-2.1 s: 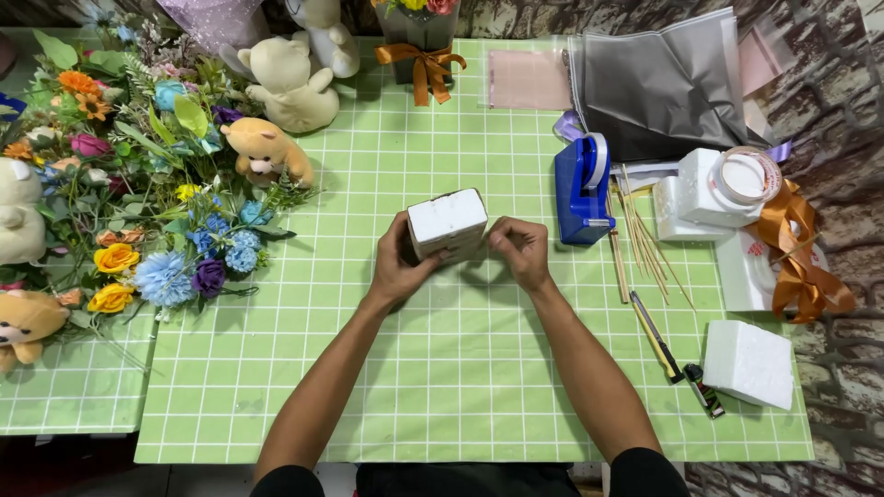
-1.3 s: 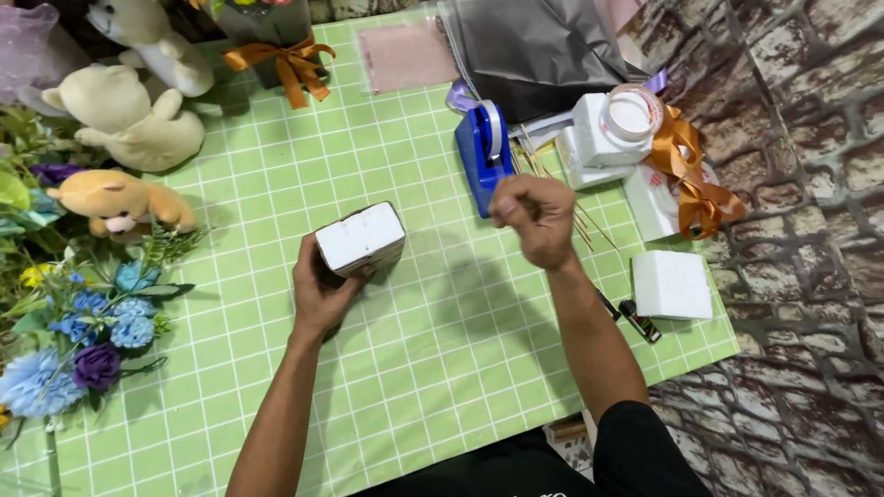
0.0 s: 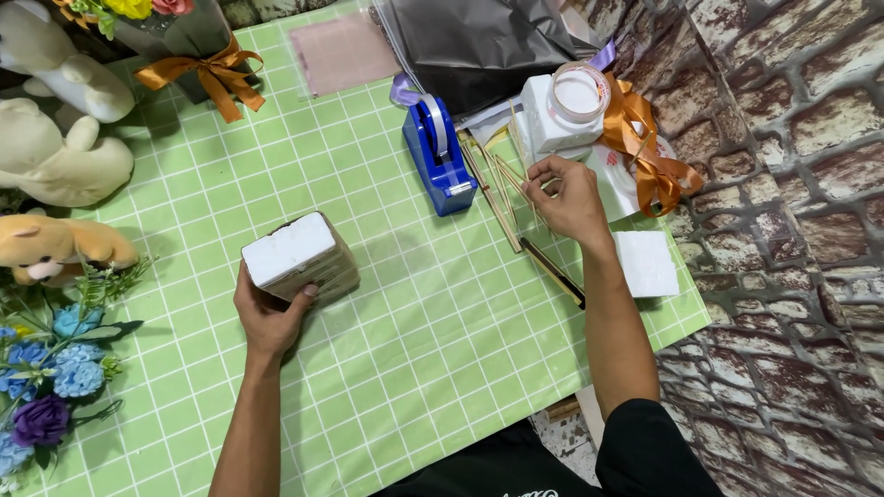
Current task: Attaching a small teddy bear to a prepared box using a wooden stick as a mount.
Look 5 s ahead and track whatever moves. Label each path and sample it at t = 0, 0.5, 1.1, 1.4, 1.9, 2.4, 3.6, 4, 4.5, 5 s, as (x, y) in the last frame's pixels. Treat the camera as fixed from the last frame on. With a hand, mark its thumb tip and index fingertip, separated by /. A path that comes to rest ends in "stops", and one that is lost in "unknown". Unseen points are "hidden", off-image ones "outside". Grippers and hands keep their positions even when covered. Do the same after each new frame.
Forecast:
thin wooden skewer: (533, 163) (552, 155) (529, 164) (482, 159) (317, 165) (327, 159) (303, 220) (297, 248) (294, 260) (300, 258)
right hand: (528, 184)/(529, 174) (548, 178)/(552, 168) (521, 192)/(516, 185) (459, 210)/(462, 199) (281, 218)/(272, 216) (294, 218)/(286, 187) (282, 267)/(258, 177) (277, 246)/(267, 217) (269, 258)/(261, 253) (281, 254)/(269, 256)

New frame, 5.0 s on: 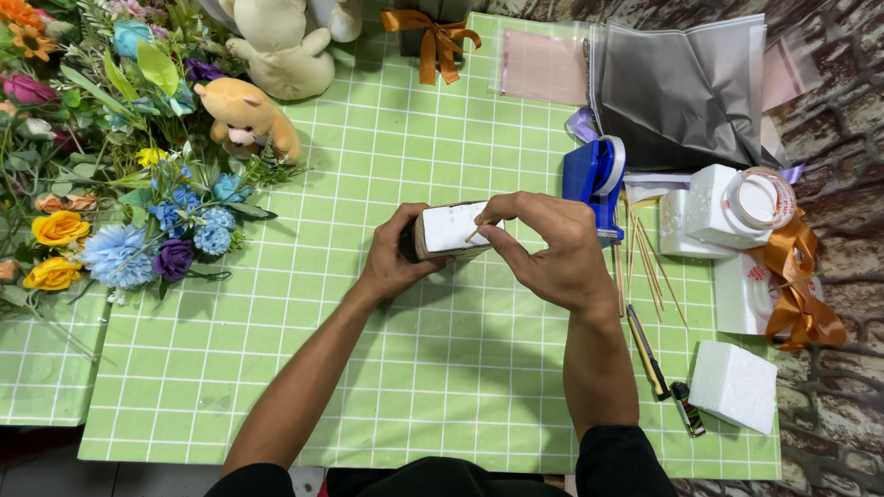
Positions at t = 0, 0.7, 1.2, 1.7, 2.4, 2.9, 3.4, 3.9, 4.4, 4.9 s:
thin wooden skewer: hidden hidden hidden hidden hidden hidden hidden (652, 252) (670, 251) (682, 264)
right hand: (486, 221)/(482, 219) (479, 228)/(473, 225) (485, 225)/(481, 226) (498, 214)/(487, 213) (486, 223)/(493, 216) (497, 227)/(508, 211) (738, 233)/(738, 228) (632, 262)/(638, 254) (667, 268)/(670, 251) (682, 267)/(688, 251)

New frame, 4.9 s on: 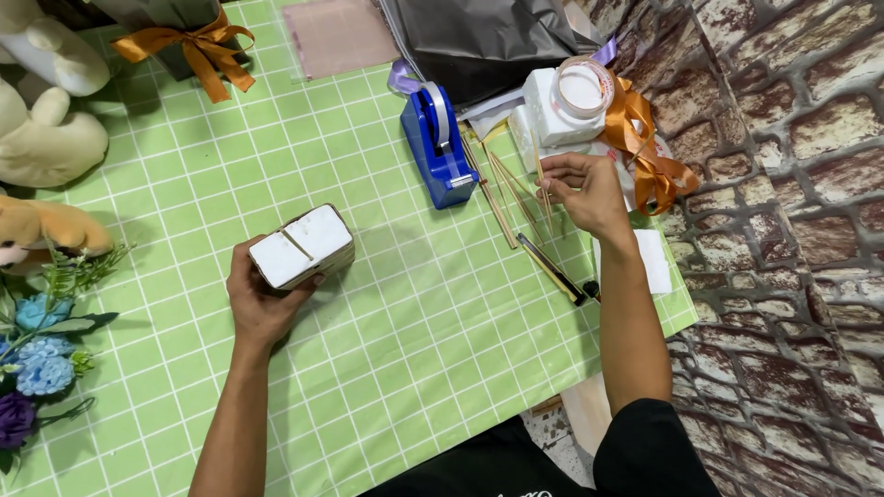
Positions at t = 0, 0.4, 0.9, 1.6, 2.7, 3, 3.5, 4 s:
thin wooden skewer: (296, 244) (296, 244) (296, 244) (296, 244) (296, 244) (296, 244) (295, 249) (270, 258)
thin wooden skewer: hidden hidden (513, 196) (516, 180) (352, 264) (320, 262) (304, 237) (311, 203)
right hand: (542, 182)/(542, 165) (540, 189)/(539, 171) (521, 201)/(520, 197) (521, 193)/(519, 178) (336, 271)/(352, 258) (307, 274)/(322, 266) (286, 256)/(286, 260) (285, 214)/(295, 211)

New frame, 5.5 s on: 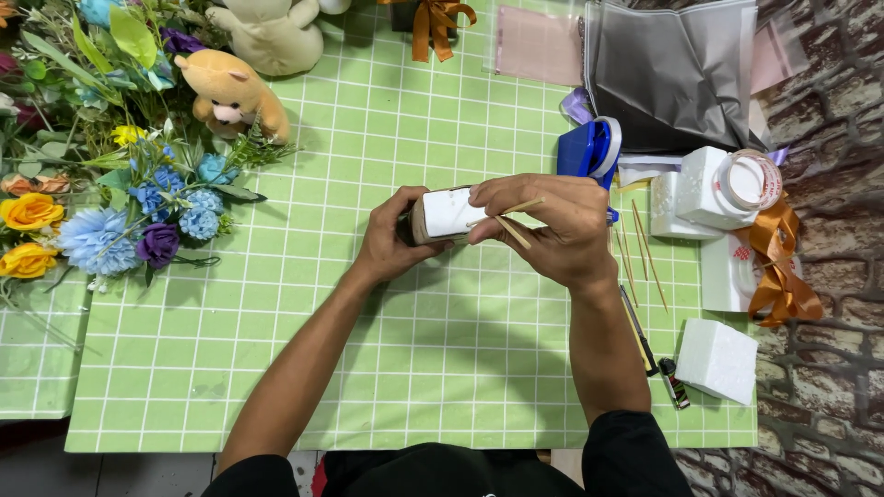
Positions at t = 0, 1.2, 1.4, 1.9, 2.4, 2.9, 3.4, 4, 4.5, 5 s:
cardboard-wrapped white foam box: (447, 215) (455, 214) (456, 214) (453, 214) (451, 214) (452, 213) (441, 203) (443, 228) (452, 236) (456, 240)
thin wooden skewer: (497, 214) (488, 211) (489, 209) (483, 213) (478, 214) (479, 214) (472, 176) (464, 160) (477, 160) (488, 139)
thin wooden skewer: (511, 231) (502, 190) (511, 186) (496, 196) (481, 205) (479, 207) (530, 155) (506, 161) (517, 153) (544, 114)
left hand: (449, 243)/(434, 200) (451, 245)/(436, 199) (450, 245)/(435, 200) (449, 246)/(435, 200) (453, 246)/(436, 201) (452, 245)/(437, 200) (441, 235)/(415, 192) (459, 270)/(425, 175) (462, 274)/(441, 180) (464, 279)/(447, 183)
right hand: (462, 222)/(482, 220) (474, 209)/(486, 203) (477, 209)/(486, 198) (474, 215)/(481, 210) (464, 224)/(473, 218) (462, 224)/(468, 217) (484, 178)/(491, 172) (466, 172)/(461, 176) (471, 170)/(469, 173) (489, 129)/(487, 133)

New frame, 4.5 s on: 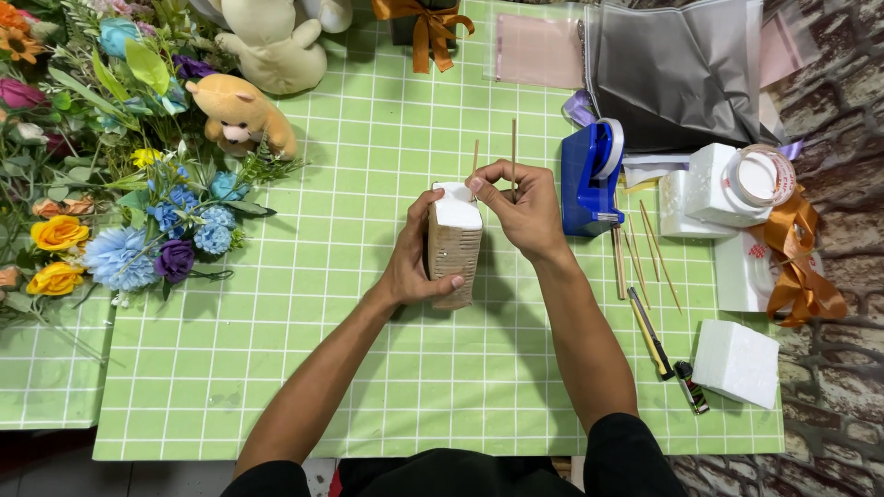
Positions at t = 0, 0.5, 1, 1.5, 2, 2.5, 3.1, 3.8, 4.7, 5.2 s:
thin wooden skewer: (475, 168) (485, 148) (485, 154) (485, 154) (486, 154) (501, 146) (507, 202) (464, 175) stops
thin wooden skewer: (514, 160) (538, 121) (531, 138) (526, 144) (511, 158) (539, 143) (523, 140) (531, 119) (486, 156) (491, 164)
right hand: (469, 178)/(468, 182) (484, 138)/(483, 142) (514, 144)/(499, 151) (510, 161)/(494, 148) (475, 182)/(472, 183) (496, 149)/(494, 155) (508, 170)/(506, 170) (515, 130)/(510, 121) (469, 193)/(471, 183) (472, 182)/(476, 179)

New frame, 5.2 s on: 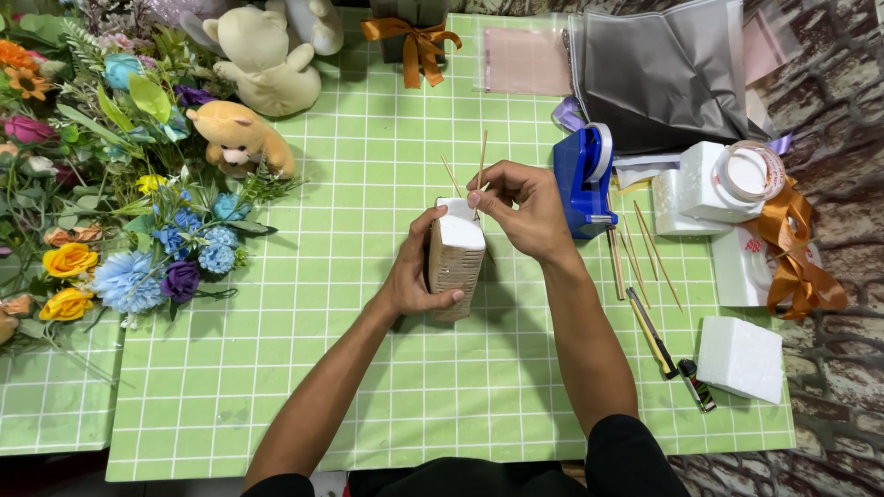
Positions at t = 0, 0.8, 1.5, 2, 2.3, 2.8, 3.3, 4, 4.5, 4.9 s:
cardboard-wrapped white foam box: (457, 257) (456, 258) (455, 257) (455, 257) (456, 257) (458, 258) (456, 258) (457, 258) (455, 258) (440, 251)
thin wooden skewer: (481, 174) (482, 180) (480, 179) (480, 178) (483, 178) (488, 178) (479, 179) (484, 181) (480, 182) (453, 162)
left hand: (464, 296)/(444, 208) (465, 296)/(446, 206) (464, 297)/(445, 206) (464, 296)/(445, 205) (465, 296)/(445, 206) (465, 296)/(445, 207) (464, 296)/(446, 206) (464, 296)/(446, 208) (464, 298)/(444, 207) (447, 286)/(424, 193)
right hand: (464, 192)/(467, 189) (467, 204)/(471, 199) (491, 177)/(480, 172) (477, 196)/(471, 192) (468, 207)/(468, 207) (470, 208)/(474, 208) (462, 210)/(471, 214) (469, 209)/(472, 208) (469, 204)/(470, 200) (487, 190)/(482, 193)

